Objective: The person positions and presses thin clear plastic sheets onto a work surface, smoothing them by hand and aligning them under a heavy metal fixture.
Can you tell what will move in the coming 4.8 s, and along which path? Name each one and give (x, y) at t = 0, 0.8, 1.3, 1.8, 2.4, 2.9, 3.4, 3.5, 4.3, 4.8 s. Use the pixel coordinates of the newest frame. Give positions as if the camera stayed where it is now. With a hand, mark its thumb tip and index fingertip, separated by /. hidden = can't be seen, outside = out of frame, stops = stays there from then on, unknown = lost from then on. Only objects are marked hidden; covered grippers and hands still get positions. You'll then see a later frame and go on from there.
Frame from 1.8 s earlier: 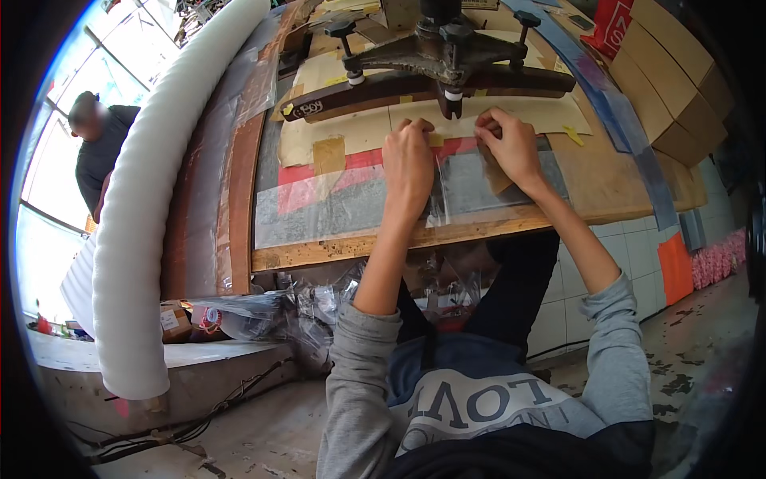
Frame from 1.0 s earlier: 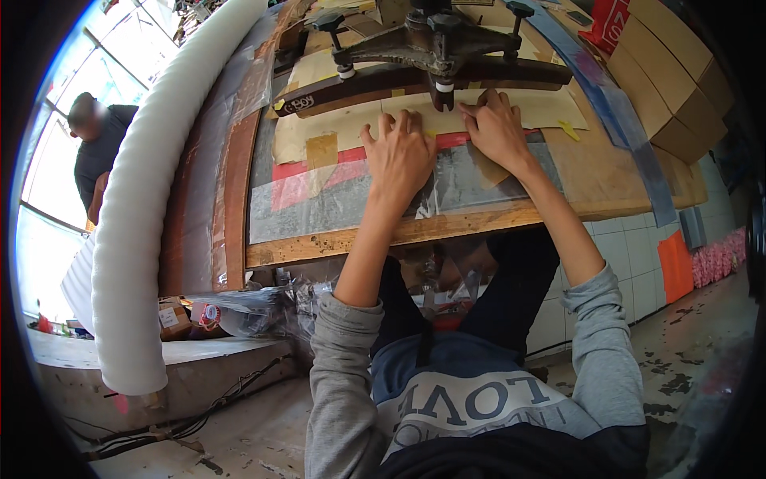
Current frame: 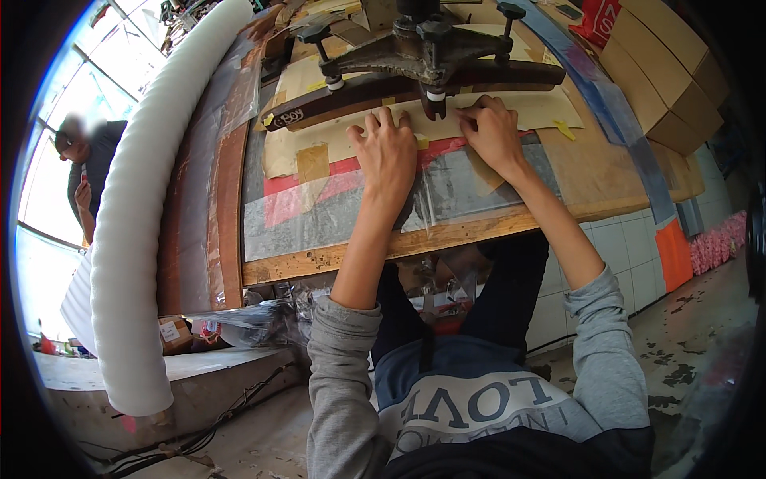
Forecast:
clear plastic sheet: (438, 125) (437, 128) (439, 130) (440, 130) (442, 131) (442, 131) (442, 131) (444, 129) (448, 165) (450, 166)
left hand: (401, 131)/(401, 117) (402, 130)/(399, 117) (416, 140)/(403, 118) (417, 136)/(403, 113) (423, 142)/(410, 128) unknown
right hand: (461, 122)/(460, 116) (466, 123)/(462, 115) (463, 130)/(459, 123) (463, 126)/(460, 118) (463, 124)/(460, 117) (461, 121)/(459, 113) (463, 123)/(458, 111) (465, 122)/(460, 111) (465, 167)/(467, 149) (468, 166)/(469, 152)

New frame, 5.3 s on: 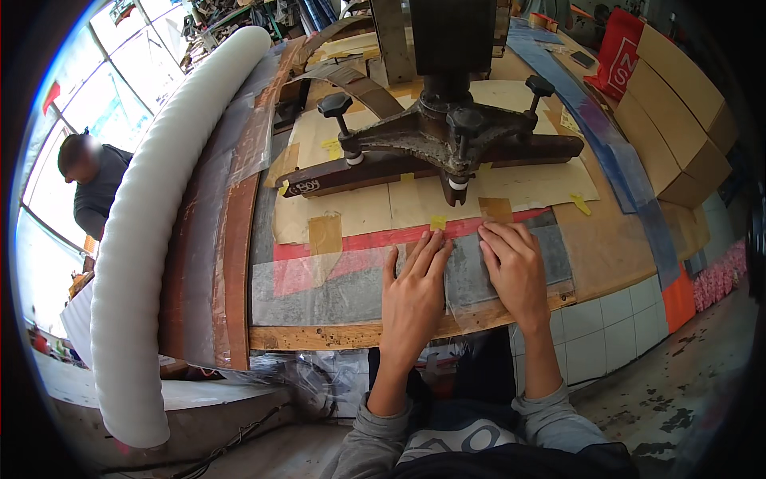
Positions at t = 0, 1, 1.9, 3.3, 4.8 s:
clear plastic sheet: (464, 245) (464, 292) (496, 369) (347, 398) hidden
clear plastic sheet: hidden hidden hidden (670, 257) (483, 305)
left hand: (434, 273)/(444, 241) (451, 307)/(453, 296) (465, 296)/(476, 284) (326, 400)/(328, 394) (466, 331)/(466, 296)

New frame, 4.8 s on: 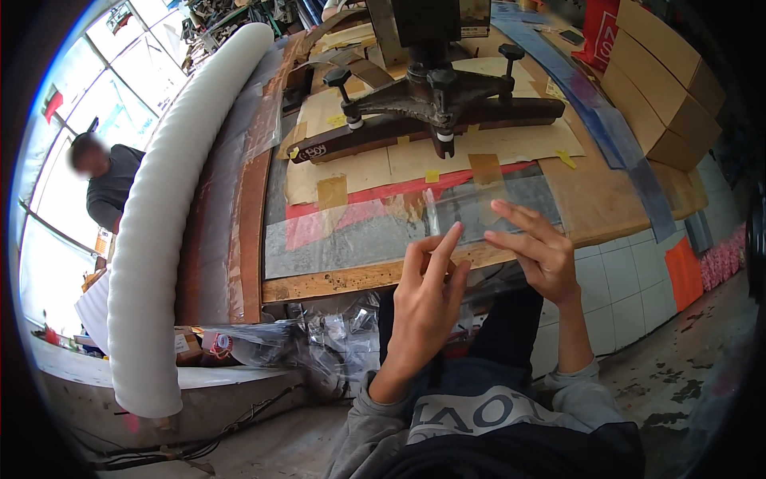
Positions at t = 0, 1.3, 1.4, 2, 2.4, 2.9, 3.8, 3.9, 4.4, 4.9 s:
clear plastic sheet: (474, 239) (461, 217) (461, 216) (460, 208) (459, 203) (457, 196) stops
left hand: (460, 265)/(456, 227) (459, 238)/(444, 207) (459, 236)/(444, 203) (461, 232)/(441, 187) (457, 232)/(443, 191) unknown
right hand: (512, 247)/(490, 234) (480, 203)/(476, 191) (480, 200)/(476, 189) (481, 185)/(479, 176) (478, 181)/(477, 172) (469, 166)/(470, 157) unknown

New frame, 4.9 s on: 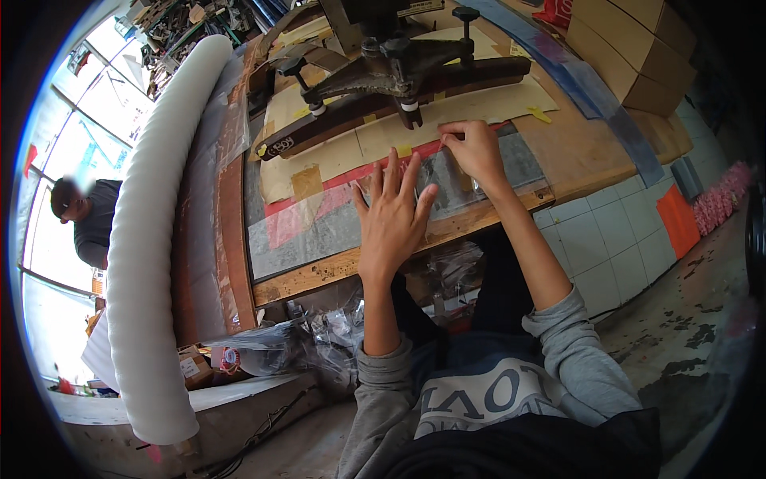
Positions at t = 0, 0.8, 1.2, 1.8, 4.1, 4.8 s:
clear plastic sheet: (433, 164) (433, 164) (431, 163) (431, 161) (441, 177) (454, 189)
left hand: (433, 189)/(416, 156) (428, 164)/(415, 142) (425, 164)/(416, 138) (423, 166)/(414, 139) (437, 199)/(421, 170) (467, 241)/(457, 185)
right hand: (443, 135)/(440, 128) (430, 152)/(433, 143) (430, 151)/(432, 138) (431, 157)/(430, 139) (461, 178)/(461, 170) (470, 167)/(466, 162)

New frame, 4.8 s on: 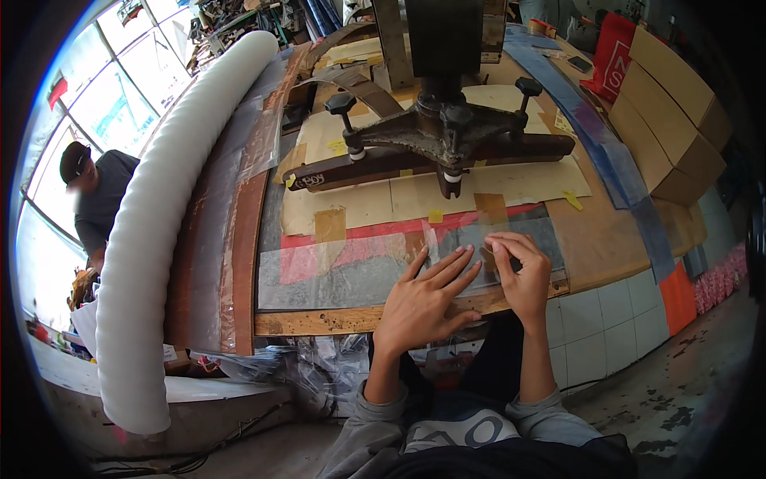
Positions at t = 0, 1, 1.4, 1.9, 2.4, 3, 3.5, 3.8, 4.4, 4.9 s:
clear plastic sheet: (476, 263) (477, 306) (487, 338) (484, 340) (487, 343) (485, 334) (430, 265) (431, 260) stops
left hand: (477, 316)/(480, 261) (466, 328)/(481, 312) (466, 348)/(486, 329) (469, 349)/(488, 330) (470, 354)/(489, 334) (473, 347)/(491, 326) (460, 275)/(450, 253) (454, 269)/(442, 242) (442, 257)/(436, 228) (441, 256)/(435, 228)
right hand: (497, 245)/(493, 239) (501, 238)/(498, 231) (496, 209)/(495, 185) (492, 215)/(487, 198) (459, 211)/(467, 190) (465, 254)/(470, 219) (445, 218)/(446, 186) (448, 220)/(453, 188) stops

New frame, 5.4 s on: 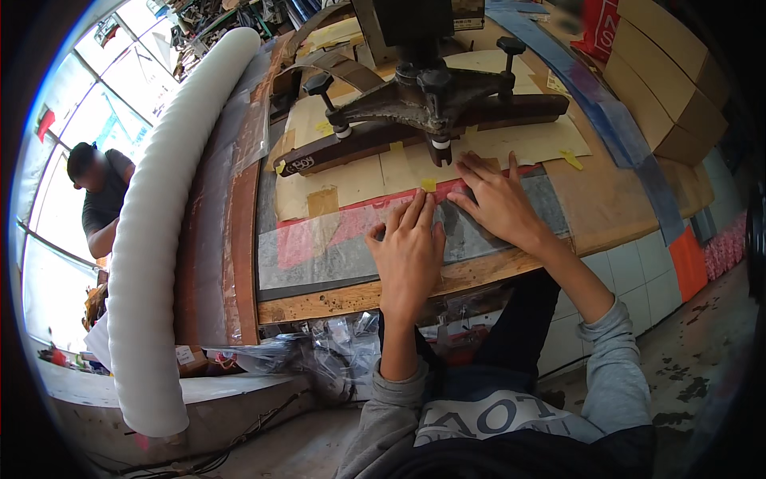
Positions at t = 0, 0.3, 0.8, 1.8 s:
right hand: (450, 197)/(462, 164) (448, 187)/(459, 157) (444, 184)/(458, 154) (445, 181)/(456, 153)

